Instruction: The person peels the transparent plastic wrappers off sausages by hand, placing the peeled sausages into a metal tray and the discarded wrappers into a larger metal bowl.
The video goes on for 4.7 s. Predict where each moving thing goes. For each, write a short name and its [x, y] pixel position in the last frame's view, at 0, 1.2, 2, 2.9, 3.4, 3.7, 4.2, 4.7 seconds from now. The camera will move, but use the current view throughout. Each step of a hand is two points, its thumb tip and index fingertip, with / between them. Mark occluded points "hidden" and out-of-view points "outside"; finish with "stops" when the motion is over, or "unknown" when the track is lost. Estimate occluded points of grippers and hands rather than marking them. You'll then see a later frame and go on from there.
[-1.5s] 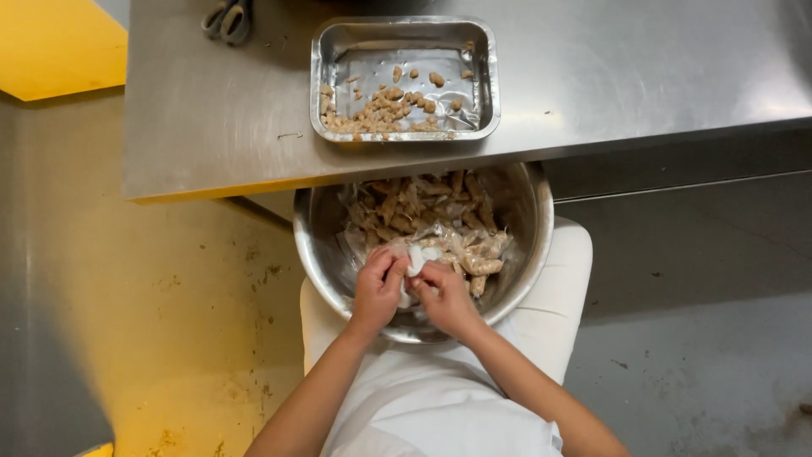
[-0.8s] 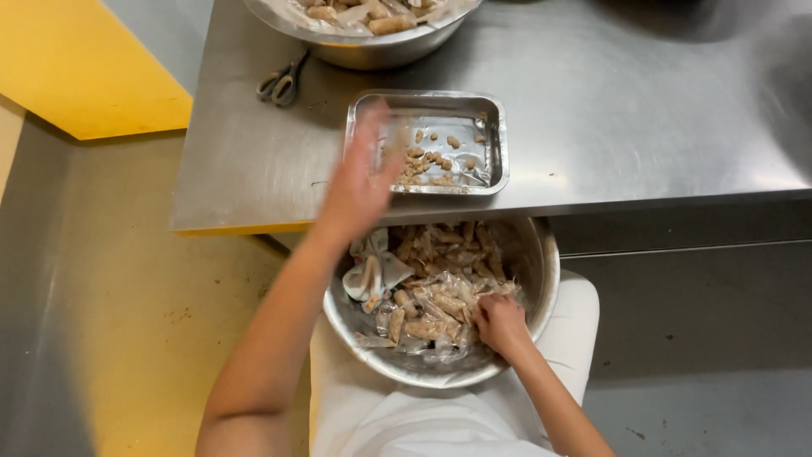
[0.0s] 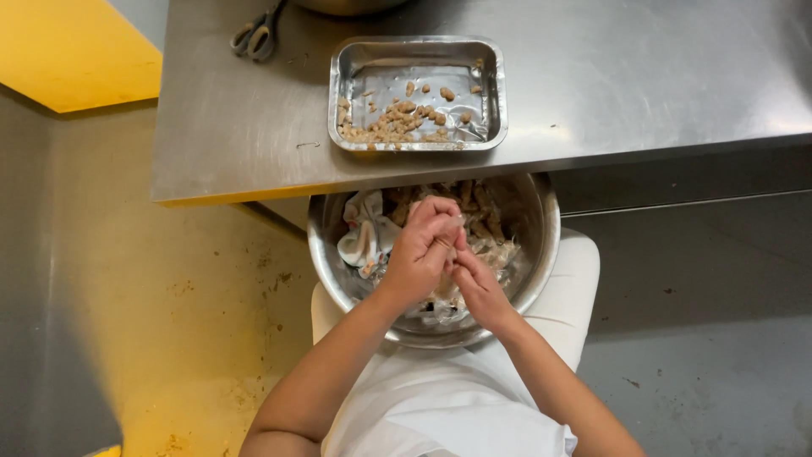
sausage in clear wrapper: [452, 258] [453, 229] [443, 274] [497, 260] [467, 254] [419, 244] [440, 269] [434, 289]
left hand: [458, 225]/[465, 250] [442, 242]/[440, 242] [430, 231]/[436, 235] [418, 202]/[413, 188] [390, 215]/[378, 174] [425, 254]/[437, 269] [439, 274]/[437, 270] [432, 290]/[431, 282]
right hand: [454, 269]/[442, 271] [454, 226]/[450, 231] [444, 246]/[432, 254] [496, 262]/[485, 272] [459, 256]/[460, 262] [443, 231]/[435, 233] [445, 272]/[444, 269] [431, 286]/[436, 277]

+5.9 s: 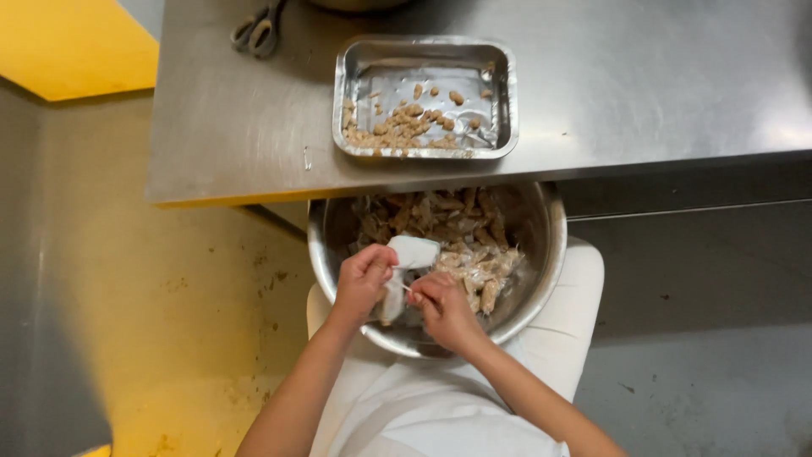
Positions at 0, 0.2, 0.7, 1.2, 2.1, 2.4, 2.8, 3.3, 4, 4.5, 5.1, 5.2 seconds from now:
white cloth with orange print: [403, 263] [377, 251] [357, 268] stops
small thin metal pin: [307, 157] [307, 157] [307, 157] [307, 157] [307, 157] [308, 186] hidden hidden [312, 157] stops
sausage in clear wrapper: [421, 297] [424, 281] hidden hidden hidden hidden hidden hidden hidden hidden hidden hidden
sausage in clear wrapper: hidden hidden hidden [482, 289] [451, 291] [454, 285] [443, 265] [447, 266] [446, 269] [445, 276] [450, 289] [449, 294]
left hand: [387, 248]/[398, 260] [415, 262]/[399, 230] [429, 201]/[419, 183] [474, 234]/[476, 226] [334, 181]/[343, 190] [319, 198]/[310, 171] [416, 245]/[433, 237] [332, 178]/[347, 172] [437, 243]/[444, 252] [445, 253]/[450, 262] [442, 295]/[441, 293] [442, 289]/[440, 283]
right hand: [412, 294]/[407, 302] [432, 259]/[422, 257] [490, 256]/[487, 251] [483, 260]/[466, 263] [456, 287]/[450, 301] [455, 284]/[450, 284] [462, 239]/[455, 238] [463, 251]/[453, 255] [447, 272]/[447, 283] [456, 269]/[456, 265] [453, 286]/[451, 278] [453, 286]/[454, 276]

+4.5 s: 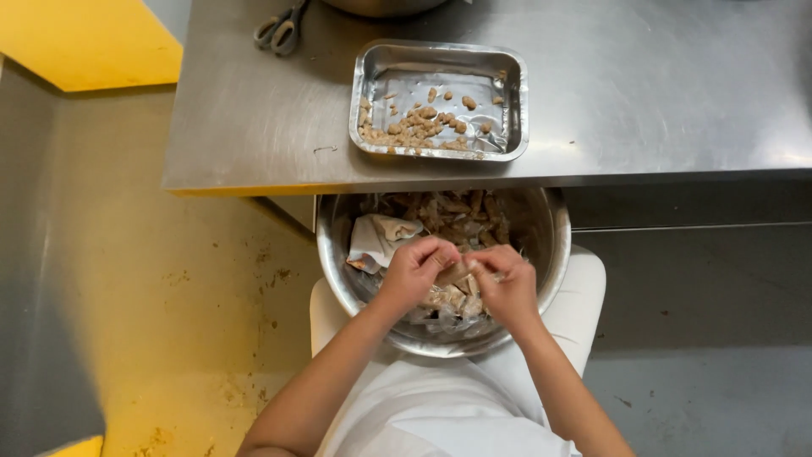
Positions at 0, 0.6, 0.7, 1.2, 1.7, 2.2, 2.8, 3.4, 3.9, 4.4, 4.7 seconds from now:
white cloth with orange print: [379, 241] [379, 241] [379, 241] [379, 241] [379, 241] [425, 266] [377, 222] [385, 244] stops
sausage in clear wrapper: [453, 270] [455, 286] [454, 291] [452, 290] [442, 300] [446, 282] hidden hidden hidden hidden hidden
sausage in clear wrapper: hidden hidden hidden hidden hidden hidden hidden hidden [495, 277] [485, 275] [471, 281]
left hand: [454, 246]/[458, 256] [447, 290]/[446, 289] [447, 285]/[446, 279] [444, 286]/[449, 280] [438, 262]/[442, 259] [435, 262]/[439, 262] [427, 265]/[441, 253] [484, 295]/[491, 270] [500, 285]/[501, 282] [499, 247]/[503, 248] [483, 248]/[485, 271]
right hand: [463, 264]/[464, 260] [458, 282]/[457, 274] [458, 282]/[460, 273] [453, 282]/[462, 278] [448, 281]/[440, 279] [440, 278]/[437, 280] [494, 246]/[506, 243] [502, 264]/[496, 252] [493, 277]/[491, 261] [483, 280]/[471, 267] [468, 289]/[456, 290]

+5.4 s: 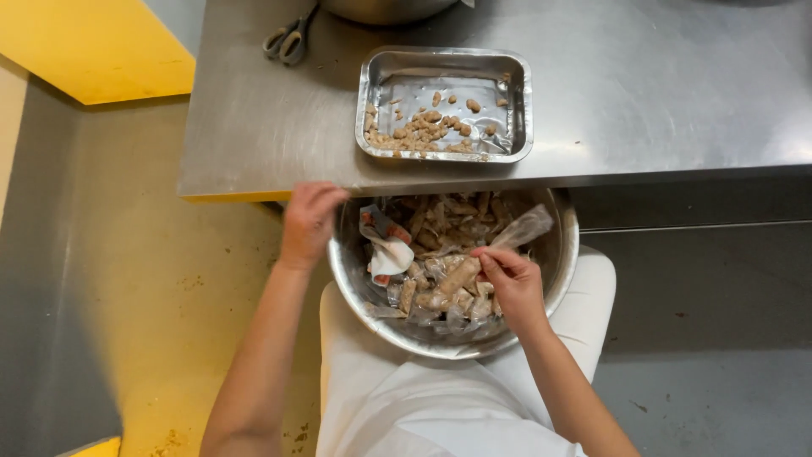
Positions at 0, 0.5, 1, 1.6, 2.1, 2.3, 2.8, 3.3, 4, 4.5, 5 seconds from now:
white cloth with orange print: [387, 246] [387, 246] [387, 246] [387, 246] [387, 246] [387, 246] [387, 246] [437, 279] [421, 279] [435, 283] [435, 283]
sausage in clear wrapper: [459, 275] [471, 264] [464, 272] [459, 268] [459, 286] [456, 306] [457, 303] [454, 289] hidden hidden hidden
sausage in clear wrapper: hidden hidden hidden hidden hidden hidden hidden hidden hidden [510, 252] [478, 301]
left hand: [337, 197]/[346, 195] [465, 266]/[463, 274] [400, 192]/[397, 172] [462, 260]/[465, 271] [452, 285]/[449, 282] [450, 301]/[453, 293] [448, 269]/[451, 266] [450, 266]/[447, 267] [438, 262]/[443, 243] [469, 285]/[467, 253] [484, 231]/[490, 258]
right hand: [482, 255]/[476, 250] [476, 252]/[472, 251] [470, 261]/[471, 273] [456, 277]/[455, 269] [465, 281]/[468, 270] [455, 299]/[461, 288] [459, 279]/[451, 279] [447, 272]/[443, 278] [508, 269]/[503, 265] [516, 230]/[514, 234] [475, 286]/[465, 287]

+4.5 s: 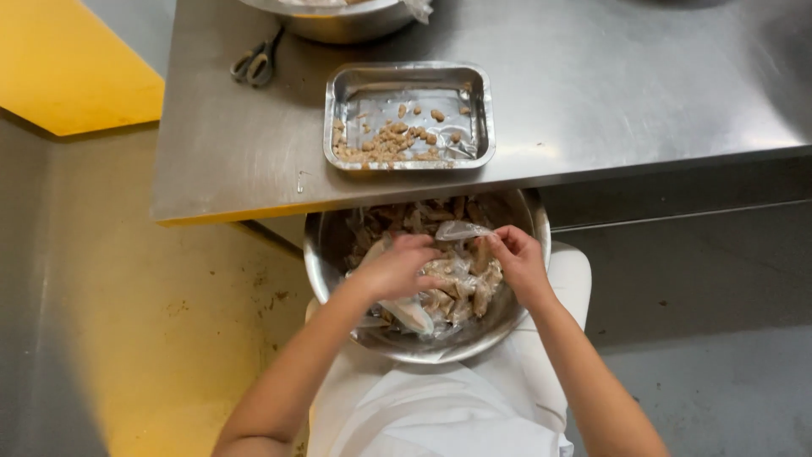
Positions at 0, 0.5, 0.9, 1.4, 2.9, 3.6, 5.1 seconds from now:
sausage in clear wrapper: [481, 255] [450, 304] [443, 297] [438, 273] [444, 292] [444, 314] [423, 271]
left hand: [442, 290]/[439, 259] [448, 235]/[456, 261] [352, 192]/[351, 196] [319, 209]/[330, 205] [425, 234]/[429, 222] [417, 268]/[421, 273] [430, 275]/[430, 281]
right hand: [485, 234]/[483, 238] [449, 291]/[439, 293] [446, 295]/[440, 307] [460, 255]/[451, 254] [447, 259]/[439, 267] [439, 293]/[431, 298] [442, 260]/[437, 264]

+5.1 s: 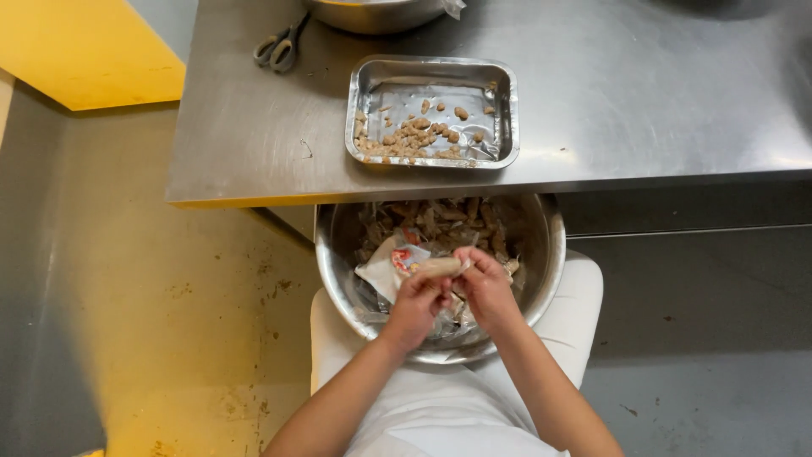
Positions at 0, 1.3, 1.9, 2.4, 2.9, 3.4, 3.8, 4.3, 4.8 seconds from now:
white cloth with orange print: [390, 265] [390, 265] [425, 288] [398, 239] [424, 258] [424, 258] [424, 258] [424, 258] [420, 235]
sausage in clear wrapper: [439, 267] [462, 296] [456, 292] [464, 289] hidden hidden hidden hidden hidden
left hand: [447, 271]/[447, 277] [444, 294]/[446, 291] [454, 278]/[458, 270] [465, 291]/[448, 244] [502, 240]/[522, 225] [363, 156]/[380, 141] [401, 179]/[448, 147] [400, 269]/[409, 243] [427, 299]/[424, 296]
right hand: [458, 257]/[454, 260] [455, 297]/[446, 292] [454, 286]/[449, 293] [471, 265]/[458, 264] [576, 244]/[480, 236] [532, 257]/[505, 241] [483, 191]/[497, 146] [531, 228]/[530, 220] [480, 228]/[486, 221]

